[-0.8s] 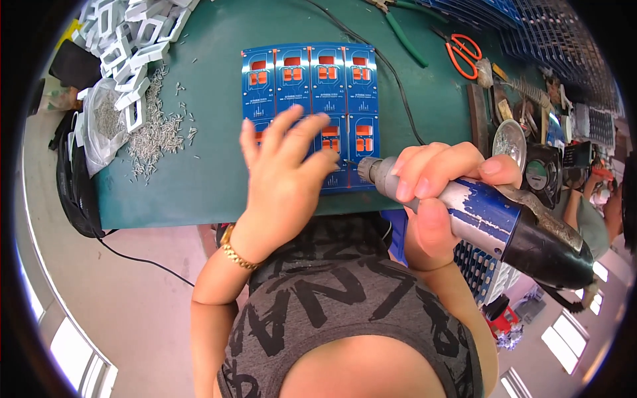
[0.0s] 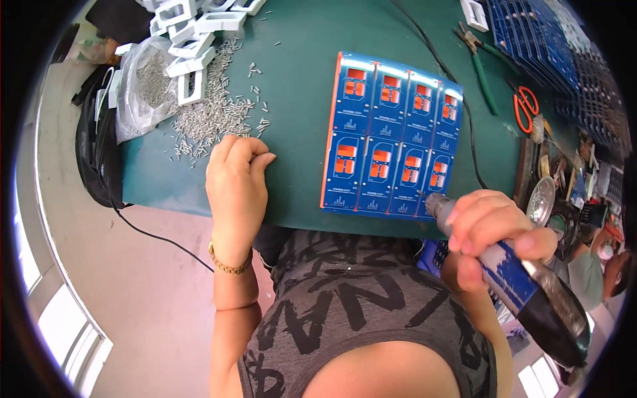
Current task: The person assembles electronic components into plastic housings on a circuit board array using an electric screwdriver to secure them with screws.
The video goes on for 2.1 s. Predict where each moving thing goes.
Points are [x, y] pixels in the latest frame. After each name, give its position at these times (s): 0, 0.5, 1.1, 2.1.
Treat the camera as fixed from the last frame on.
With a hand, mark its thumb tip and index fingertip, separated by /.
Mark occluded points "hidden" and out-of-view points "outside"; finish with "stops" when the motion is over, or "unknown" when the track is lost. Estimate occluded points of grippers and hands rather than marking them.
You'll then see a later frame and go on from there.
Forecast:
blue and black electric screwdriver: [506, 274] [535, 283] [523, 281] [522, 278]
left hand: [264, 155]/[259, 154] [416, 195]/[424, 189] [410, 195]/[418, 188] [406, 208]/[426, 180]
right hand: [446, 256]/[522, 246] [496, 283]/[558, 271] [484, 273]/[544, 266] [472, 264]/[538, 255]

